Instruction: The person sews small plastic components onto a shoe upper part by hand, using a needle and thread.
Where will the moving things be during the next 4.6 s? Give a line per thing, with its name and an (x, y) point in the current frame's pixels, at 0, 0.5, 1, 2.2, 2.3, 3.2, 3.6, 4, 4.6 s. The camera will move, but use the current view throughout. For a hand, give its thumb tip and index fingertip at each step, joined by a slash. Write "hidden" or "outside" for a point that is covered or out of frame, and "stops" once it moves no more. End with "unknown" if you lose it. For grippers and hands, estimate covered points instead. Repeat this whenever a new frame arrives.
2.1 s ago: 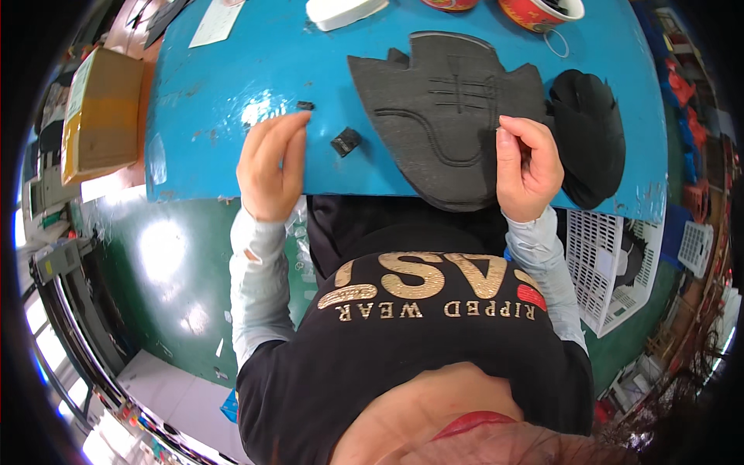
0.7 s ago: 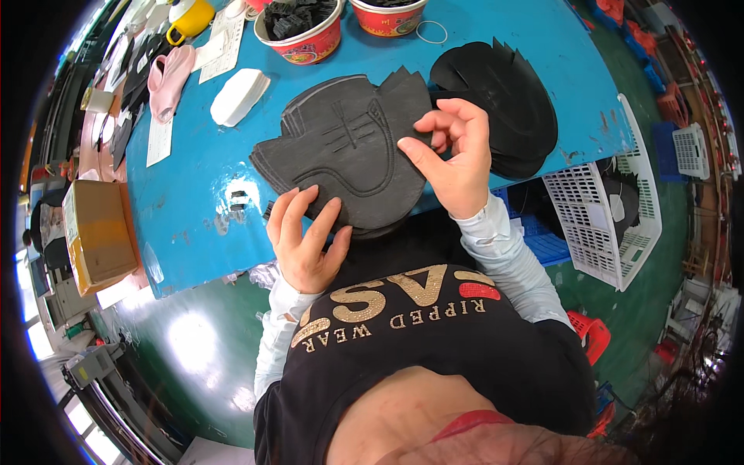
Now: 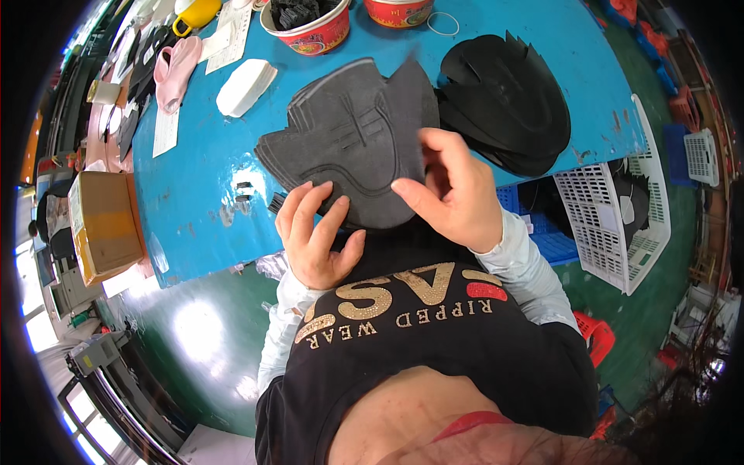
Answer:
black fabric shoe upper: (358, 145) (531, 83) (497, 87) (503, 92) stops
large bundle of black plastic strips: (277, 203) (277, 203) (288, 201) (340, 218) (341, 212) hidden hidden hidden hidden
left hand: (356, 229)/(342, 199) (266, 225)/(258, 201) (293, 214)/(277, 187) (357, 215)/(353, 193) (360, 214)/(353, 191) (341, 198)/(353, 182) (336, 178)/(350, 151) (354, 168)/(360, 130) (355, 164)/(359, 125)
right hand: (401, 184)/(412, 151) (537, 117)/(534, 94) (489, 125)/(496, 88) (370, 211)/(377, 193) (372, 211)/(382, 187) (384, 120)/(381, 110) (382, 122)/(370, 119) (398, 116)/(379, 107) (402, 125)/(383, 116)

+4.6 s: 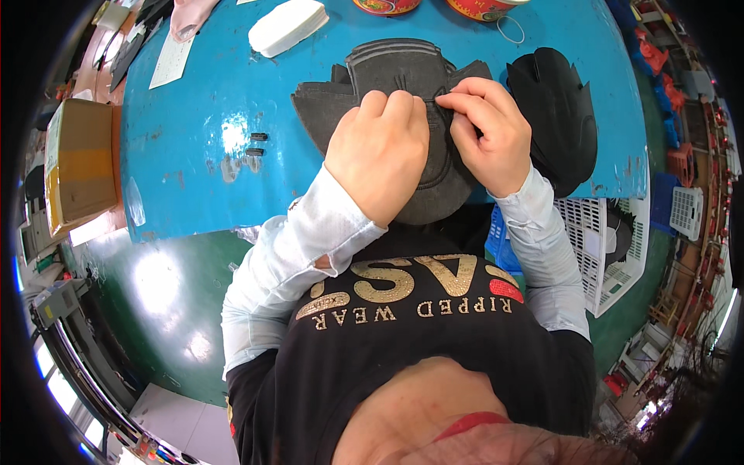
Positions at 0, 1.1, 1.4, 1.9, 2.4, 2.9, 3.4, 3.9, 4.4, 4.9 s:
left hand: (401, 141)/(418, 102) (407, 186)/(410, 171) (409, 192)/(421, 180) (392, 181)/(393, 165) (358, 158)/(375, 131) (377, 147)/(386, 119) (364, 147)/(385, 110) (401, 193)/(395, 174) (402, 190)/(409, 167) (390, 154)/(402, 136)
right hand: (459, 116)/(448, 101) (421, 188)/(428, 168) (430, 198)/(439, 176) (410, 180)/(425, 159) (420, 115)/(424, 104) (412, 114)/(406, 104) (424, 123)/(413, 110) (412, 187)/(420, 164) (422, 185)/(444, 180) (449, 124)/(454, 116)

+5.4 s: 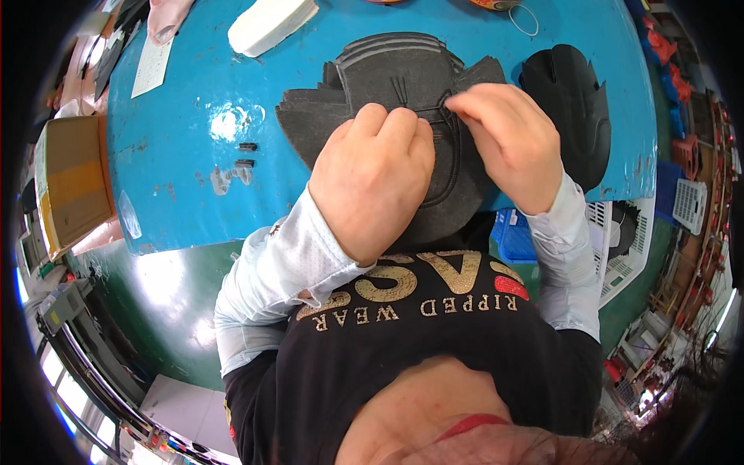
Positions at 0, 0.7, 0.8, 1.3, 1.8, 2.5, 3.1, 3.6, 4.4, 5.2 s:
large bundle of black plastic strips: hidden hidden hidden (378, 207) hidden hidden hidden hidden (245, 193) (240, 200)
left hand: (399, 161)/(423, 124) (412, 205)/(404, 182) (411, 207)/(408, 184) (402, 201)/(396, 173) (399, 209)/(398, 189) (359, 170)/(376, 152) (360, 175)/(390, 140) (364, 166)/(390, 126) (258, 179)/(245, 160) (254, 171)/(252, 159)
right hand: (469, 118)/(462, 102) (418, 203)/(426, 178) (419, 208)/(429, 179) (419, 207)/(437, 191) (414, 208)/(439, 183) (422, 134)/(426, 128) (431, 141)/(416, 127) (425, 135)/(410, 123) (441, 161)/(422, 152) (439, 159)/(421, 152)

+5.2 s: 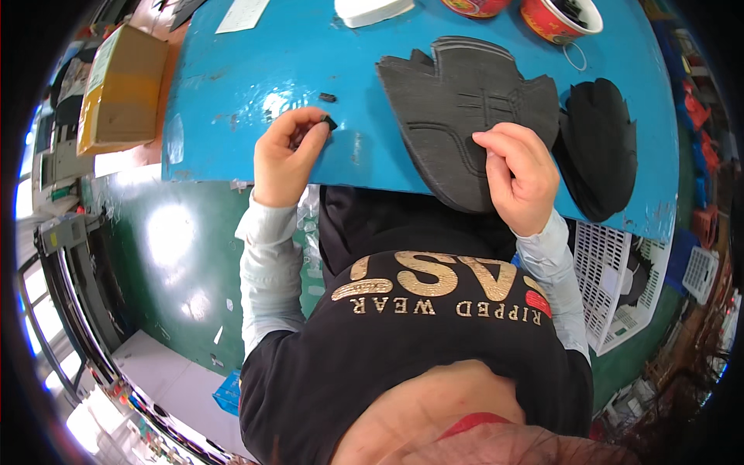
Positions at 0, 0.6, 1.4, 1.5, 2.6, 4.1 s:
small bundle of black plastic strips: (329, 122) (427, 151) (438, 169) (438, 169) hidden hidden
left hand: (322, 127)/(323, 116) (413, 160)/(424, 130) (443, 182)/(450, 159) (443, 181)/(451, 158) (304, 141)/(308, 121) (295, 159)/(302, 145)
right hand: (493, 153)/(482, 140) (475, 166)/(489, 148) (462, 180)/(482, 162) (462, 179)/(482, 161) (391, 167)/(377, 147) (349, 111)/(342, 97)

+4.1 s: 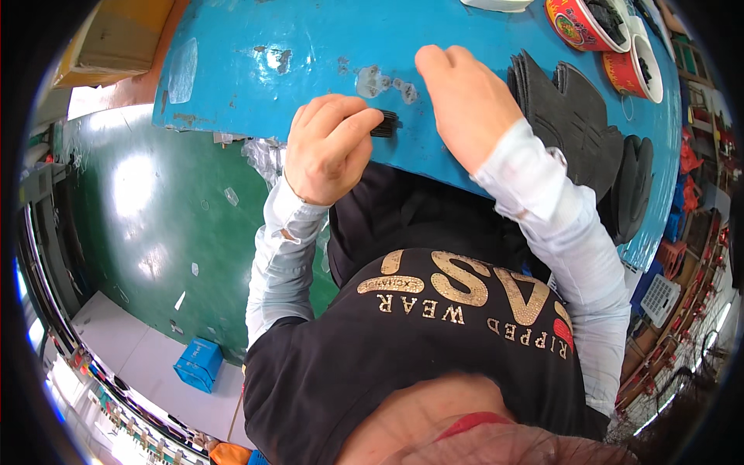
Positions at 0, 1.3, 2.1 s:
left hand: (351, 124)/(371, 112) (537, 192)/(568, 180) (544, 171)/(570, 149)
right hand: (436, 90)/(435, 72) (583, 185)/(597, 185) (578, 150)/(587, 146)

